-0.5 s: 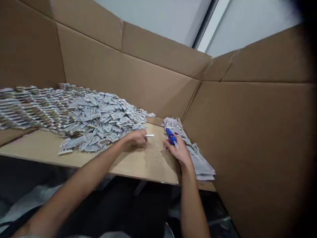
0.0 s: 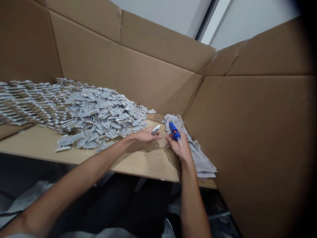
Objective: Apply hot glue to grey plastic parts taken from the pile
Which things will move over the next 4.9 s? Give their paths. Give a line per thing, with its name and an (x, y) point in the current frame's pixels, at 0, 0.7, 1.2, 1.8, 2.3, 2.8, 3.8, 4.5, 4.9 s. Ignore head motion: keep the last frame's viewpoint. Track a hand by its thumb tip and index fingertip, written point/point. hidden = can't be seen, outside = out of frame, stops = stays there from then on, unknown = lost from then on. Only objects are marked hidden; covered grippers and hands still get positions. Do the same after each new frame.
blue hot glue gun: (174, 131) (181, 129) (173, 130) (169, 130) (174, 131) (169, 133) (169, 132) (165, 133) (161, 132)
grey arched plastic part: (156, 130) (159, 133) (161, 137) (160, 136) (156, 128) (155, 124) stops
left hand: (164, 139)/(159, 139) (161, 141)/(164, 140) (159, 145)/(165, 142) (161, 143)/(164, 142) (158, 129)/(157, 132) (156, 132)/(157, 127) (158, 131)/(159, 128) (157, 131)/(159, 129) (157, 129)/(157, 130)
right hand: (166, 135)/(169, 137) (174, 131)/(177, 133) (165, 135)/(168, 133) (165, 134)/(168, 135) (166, 134)/(170, 137) (163, 136)/(167, 141) (162, 134)/(170, 141) (158, 136)/(162, 139) (162, 136)/(162, 137)

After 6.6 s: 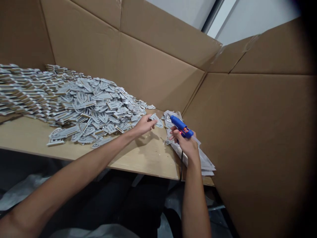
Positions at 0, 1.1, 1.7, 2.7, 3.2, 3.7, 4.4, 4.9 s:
blue hot glue gun: (181, 127) (173, 130) (173, 130) (168, 129) (184, 124) (182, 124) (187, 125) (190, 127)
grey arched plastic part: (157, 120) (158, 127) (157, 127) (156, 128) (160, 136) (160, 138) (155, 123) hidden
left hand: (158, 121)/(157, 122) (160, 126)/(162, 125) (158, 126)/(162, 126) (160, 127)/(157, 128) (165, 136)/(159, 137) (166, 138)/(160, 142) (158, 120)/(153, 126) (141, 121)/(142, 120)
right hand: (173, 128)/(172, 129) (167, 133)/(170, 139) (167, 133)/(169, 139) (163, 133)/(169, 138) (177, 122)/(171, 124) (174, 124)/(173, 130) (180, 125)/(177, 131) (183, 126)/(181, 130)

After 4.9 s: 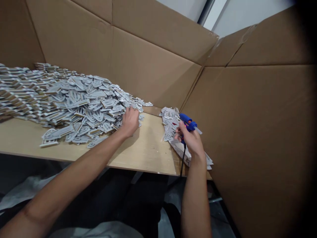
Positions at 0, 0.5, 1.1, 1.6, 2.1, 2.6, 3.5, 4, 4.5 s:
blue hot glue gun: (187, 123) (179, 129) (173, 131) (173, 124) (169, 124) (177, 122) (173, 123) (170, 122) (166, 126)
grey arched plastic part: hidden hidden hidden (160, 132) (156, 127) (159, 125) (159, 125) (157, 123) (150, 117)
left hand: (138, 119)/(139, 118) (153, 135)/(151, 135) (156, 133)/(153, 132) (163, 131)/(160, 133) (162, 128)/(159, 130) (160, 126)/(162, 119) (163, 126)/(162, 122) (161, 123)/(159, 126) (153, 118)/(153, 117)
right hand: (179, 122)/(178, 127) (170, 133)/(174, 134) (167, 138)/(170, 138) (163, 130)/(164, 130) (161, 129)/(162, 128) (166, 125)/(167, 126) (163, 126)/(166, 127) (163, 124)/(165, 126) (160, 130)/(163, 133)

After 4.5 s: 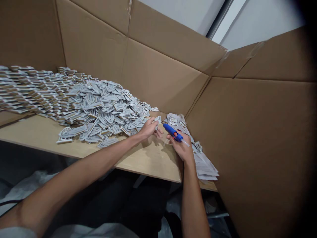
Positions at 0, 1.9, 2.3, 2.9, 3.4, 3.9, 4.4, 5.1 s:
blue hot glue gun: (173, 132) (174, 131) (175, 131) (173, 132) (167, 132) (183, 127) (189, 129) (192, 128)
grey arched plastic part: (158, 122) (161, 122) (161, 122) (161, 122) (160, 122) (167, 130) (171, 136) (171, 137)
left hand: (161, 123)/(160, 122) (161, 128)/(164, 126) (161, 128)/(165, 126) (161, 127)/(163, 127) (161, 126)/(160, 127) (165, 135)/(164, 134) (170, 141)/(169, 140) (171, 137)/(166, 140)
right hand: (167, 136)/(170, 139) (168, 134)/(169, 136) (168, 134)/(172, 139) (167, 135)/(170, 140) (162, 136)/(167, 138) (176, 126)/(176, 128) (183, 126)/(180, 130) (185, 125)/(181, 129)

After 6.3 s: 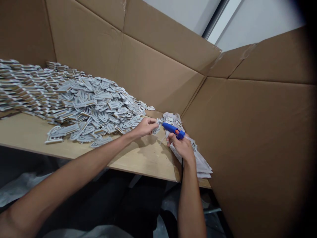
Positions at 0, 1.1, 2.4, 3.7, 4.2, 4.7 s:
blue hot glue gun: (173, 130) (170, 131) (181, 127) (182, 130) (187, 130) (180, 131)
grey arched plastic part: (157, 126) (156, 126) (161, 137) hidden hidden hidden
left hand: (159, 126)/(156, 129) (158, 125)/(154, 130) (167, 137)/(160, 140) (135, 121)/(136, 121) (170, 128)/(167, 128) (162, 132)/(159, 132)
right hand: (169, 132)/(169, 139) (164, 133)/(168, 140) (174, 127)/(171, 134) (176, 130)/(174, 132) (180, 128)/(178, 131) (172, 130)/(173, 133)

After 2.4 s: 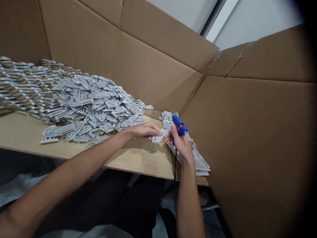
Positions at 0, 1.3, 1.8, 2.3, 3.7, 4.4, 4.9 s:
blue hot glue gun: (179, 126) (180, 129) (185, 129) (178, 130) (169, 130) stops
grey arched plastic part: hidden hidden hidden (161, 128) (156, 129) (157, 134) (159, 133)
left hand: (165, 136)/(159, 139) (133, 120)/(134, 120) (168, 127)/(166, 127) (160, 131)/(157, 131) (156, 130)/(155, 133) (154, 139)/(160, 137) (157, 137)/(162, 135)
right hand: (172, 126)/(169, 133) (174, 129)/(172, 131) (178, 127)/(176, 130) (171, 128)/(171, 132) (162, 136)/(163, 135) (163, 134)/(165, 132) (165, 134)/(167, 133)

